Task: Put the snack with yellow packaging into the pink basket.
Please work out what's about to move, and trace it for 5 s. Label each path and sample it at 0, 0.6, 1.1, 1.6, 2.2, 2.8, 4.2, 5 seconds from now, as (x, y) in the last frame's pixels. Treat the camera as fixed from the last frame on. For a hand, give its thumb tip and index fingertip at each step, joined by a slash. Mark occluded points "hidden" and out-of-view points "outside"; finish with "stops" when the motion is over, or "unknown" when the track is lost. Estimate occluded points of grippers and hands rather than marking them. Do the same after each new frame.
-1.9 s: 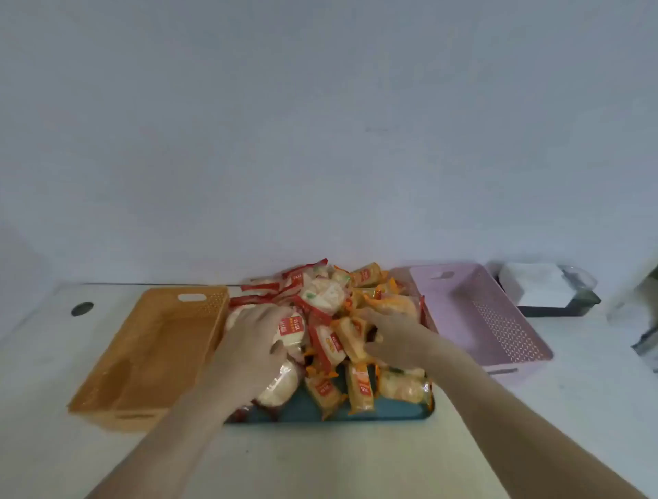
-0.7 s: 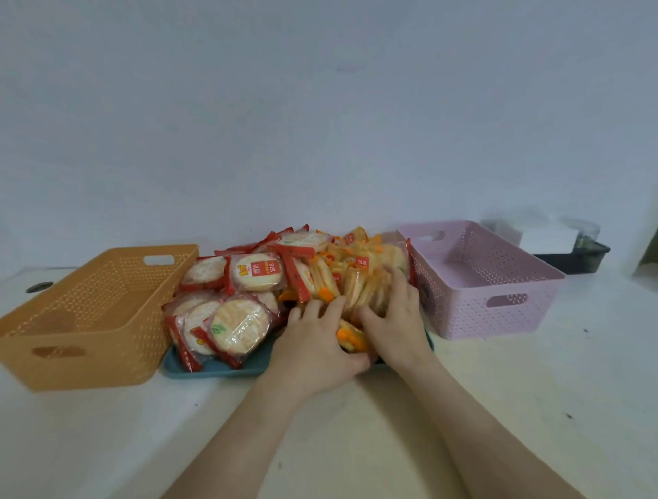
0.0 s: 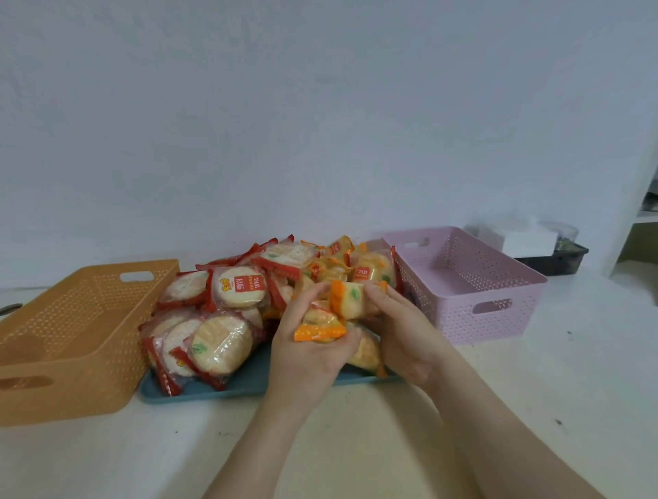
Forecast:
bunch of yellow snack packets: (341, 317) (432, 207) (448, 265) stops
bunch of yellow snack packets: (334, 273) (334, 273) (334, 273) (356, 286) (335, 291) (322, 329) (91, 299) (452, 268)
left hand: (360, 334)/(337, 286) (480, 204)/(448, 157) (367, 256)/(356, 241) (361, 304)/(353, 256) (341, 245)/(328, 207) (321, 327)/(304, 279) (71, 289)/outside (130, 337)/(132, 291)
right hand: (359, 286)/(345, 282) (482, 179)/(466, 170) (418, 235)/(413, 205) (362, 289)/(380, 259) (346, 317)/(353, 264) (322, 359)/(328, 280) (50, 256)/(118, 216) (187, 305)/(182, 284)

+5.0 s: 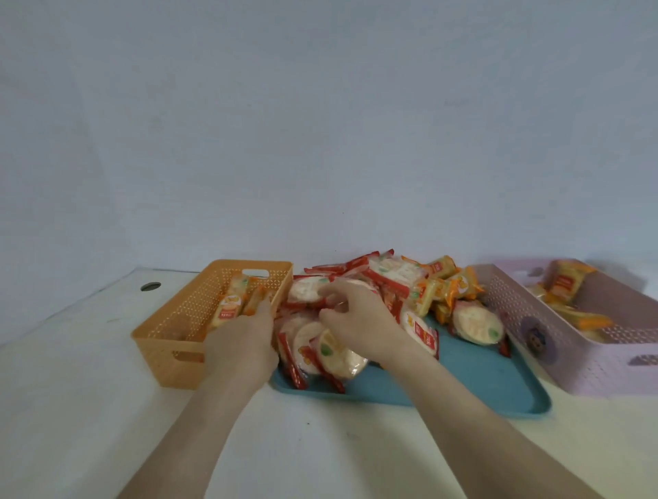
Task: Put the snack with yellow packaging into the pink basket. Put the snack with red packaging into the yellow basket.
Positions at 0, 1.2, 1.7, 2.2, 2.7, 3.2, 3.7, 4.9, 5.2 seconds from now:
yellow perforated basket: (211, 321) (614, 192) outside (421, 234) (210, 315) (205, 325) stops
bunch of red rice cracker packets: (319, 350) (319, 350) (319, 350) (319, 350) (319, 350) (340, 333) (352, 335) (222, 328) (222, 328)
bunch of red rice cracker packets: (355, 288) (355, 288) (355, 288) (355, 288) (355, 288) hidden hidden (332, 320) (333, 324)
left hand: (270, 331)/(271, 289) (629, 339)/(618, 337) (565, 301)/(553, 271) (352, 241)/(358, 242) (118, 317)/(145, 324) (327, 328)/(330, 312) (348, 351)/(340, 300) (295, 302)/(309, 285) (345, 327)/(314, 300)
right hand: (325, 311)/(316, 290) (637, 265)/outside (634, 224)/outside (491, 210)/(465, 242) (332, 354)/(324, 279) (337, 359)/(346, 278) (374, 338)/(369, 321) (340, 309)/(343, 276) (357, 334)/(363, 275)

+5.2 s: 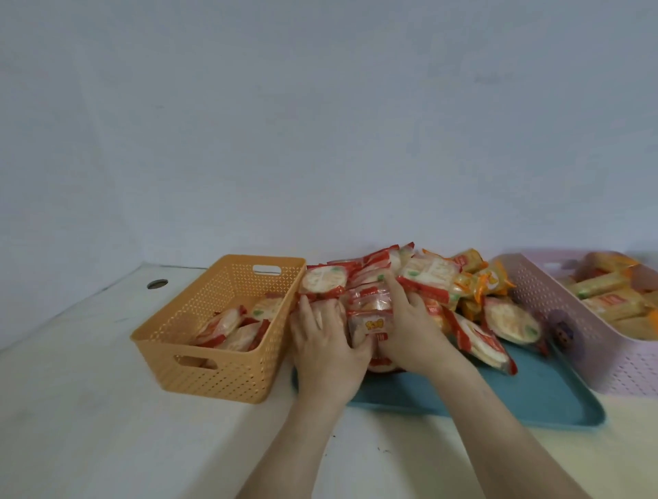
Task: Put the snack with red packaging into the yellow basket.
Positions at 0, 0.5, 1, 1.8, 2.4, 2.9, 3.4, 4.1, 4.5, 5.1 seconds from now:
yellow perforated basket: (221, 327) (221, 327) (221, 327) (221, 327) (221, 327) (221, 327) (221, 327) (210, 354) (205, 411) (311, 373)
bunch of red rice cracker packets: (355, 324) (369, 323) (369, 318) (248, 270) (221, 318) stops
red rice cracker packet: (324, 279) (324, 279) (324, 279) (324, 279) (324, 279) (346, 294) (301, 221) (252, 323) hidden hidden
red rice cracker packet: hidden hidden hidden (336, 359) (336, 359) (336, 359) (331, 363) (294, 290) (222, 400) (358, 412)
left hand: (369, 329)/(334, 299) (380, 343)/(348, 298) (401, 349)/(348, 285) (197, 234)/(169, 213) (372, 354)/(337, 295) (351, 311)/(341, 282) (292, 254)/(297, 185) (263, 379)/(264, 369) (148, 367)/(142, 332) (219, 368)/(234, 325)
right hand: (382, 336)/(386, 271) (380, 332)/(387, 296) (385, 319)/(380, 305) (252, 205)/(266, 223) (366, 317)/(366, 294) (351, 306)/(356, 302) (344, 377)/(340, 332) (279, 302)/(316, 259) (253, 335)/(254, 300) (362, 378)/(361, 287)

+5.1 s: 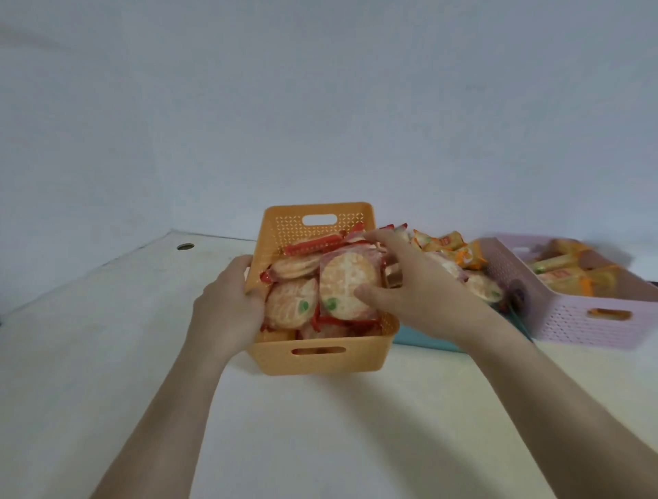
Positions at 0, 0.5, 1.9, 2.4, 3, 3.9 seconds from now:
yellow perforated basket: (319, 290) (381, 318) stops
bunch of red rice cracker packets: (293, 288) (361, 305) hidden hidden hidden hidden
red rice cracker packet: (350, 286) (427, 318) (403, 326) (399, 340) (400, 349) (419, 348)
red rice cracker packet: (291, 305) (358, 318) (358, 333) (356, 336) (360, 341) (349, 340)
red rice cracker packet: hidden hidden (403, 292) (403, 292) (403, 292) (390, 316)
left hand: (255, 282)/(266, 257) (351, 292)/(368, 271) (356, 328)/(377, 321) (371, 339)/(375, 346) (386, 335)/(362, 349) (358, 331)/(364, 309)
right hand: (354, 286)/(357, 231) (416, 322)/(396, 271) (415, 323)/(403, 319) (391, 341)/(399, 337) (406, 343)/(398, 338) (393, 305)/(382, 283)

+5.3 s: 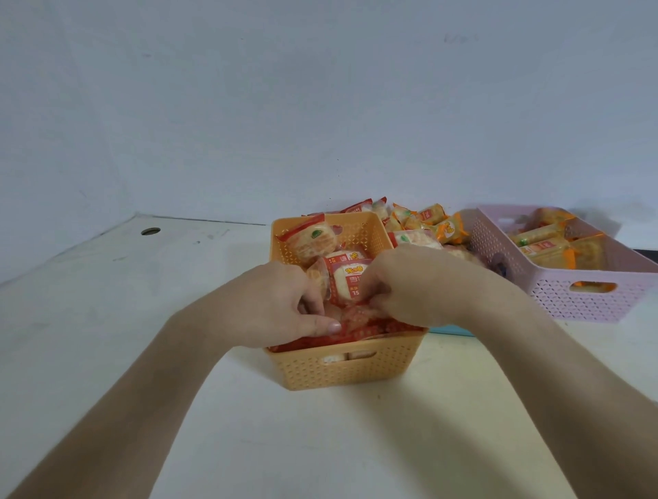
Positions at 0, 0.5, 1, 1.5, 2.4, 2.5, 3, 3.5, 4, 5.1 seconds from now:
red rice cracker packet: (314, 334) (320, 359) stops
red rice cracker packet: (360, 316) (389, 321) stops
red rice cracker packet: (350, 278) (369, 285) (363, 277) (390, 237) (361, 273) (358, 289) (355, 290) (362, 300) (371, 322) (395, 330)
red rice cracker packet: hidden (314, 297) (325, 290) (339, 307) (295, 303) (295, 303) (296, 296) (324, 299) (333, 319) (322, 328)
red rice cracker packet: hidden hidden hidden hidden hidden hidden (321, 265) (321, 265) (321, 265) (335, 285)
left hand: (342, 328)/(328, 328) (331, 290)/(330, 298) (348, 319)/(335, 253) (365, 302)/(338, 298) (322, 250)/(315, 209) (309, 253)/(312, 222) (282, 296)/(310, 293) (346, 295)/(341, 289) (359, 322)/(338, 301) (341, 275)/(348, 257)
right hand: (371, 294)/(357, 303) (362, 262)/(358, 270) (365, 279)/(349, 241) (392, 228)/(400, 204) (369, 272)/(367, 239) (366, 273)/(339, 229) (360, 280)/(346, 259) (365, 287)/(365, 283) (363, 296)/(368, 299) (358, 294)/(359, 260)

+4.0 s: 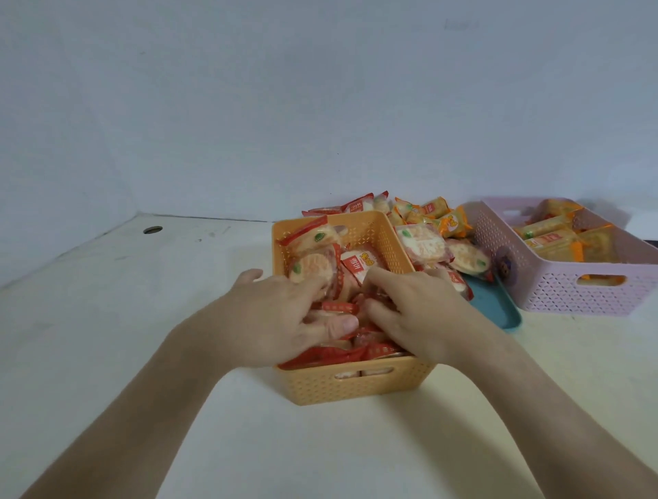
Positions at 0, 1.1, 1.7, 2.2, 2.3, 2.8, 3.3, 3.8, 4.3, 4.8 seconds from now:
red rice cracker packet: (370, 319) (394, 326) stops
red rice cracker packet: (331, 317) (320, 325) stops
red rice cracker packet: (360, 268) (363, 275) (372, 259) (372, 288) (370, 288) (371, 292) (372, 300) (371, 316) (377, 311) (389, 311)
red rice cracker packet: (314, 271) (333, 282) (333, 263) (328, 264) (325, 261) (330, 287) (330, 306) (336, 316) (334, 311) (320, 310)
red rice cracker packet: (311, 236) (311, 236) (311, 236) (311, 236) (311, 236) (311, 236) (311, 236) (311, 236) (311, 236) (336, 269)
left hand: (356, 320)/(337, 298) (339, 271)/(347, 253) (337, 266)/(333, 242) (333, 257)/(327, 236) (331, 255)/(322, 235) (343, 290)/(319, 284) (348, 296)/(335, 296) (356, 312)/(340, 319) (366, 286)/(356, 293) (327, 280)/(323, 268)
right hand: (362, 293)/(367, 296) (357, 291)/(359, 256) (383, 247)/(365, 229) (377, 281)/(359, 276) (372, 287)/(361, 277) (392, 278)/(369, 269) (388, 271)/(375, 271) (367, 296)/(379, 309) (362, 296)/(367, 300) (368, 273)/(363, 268)

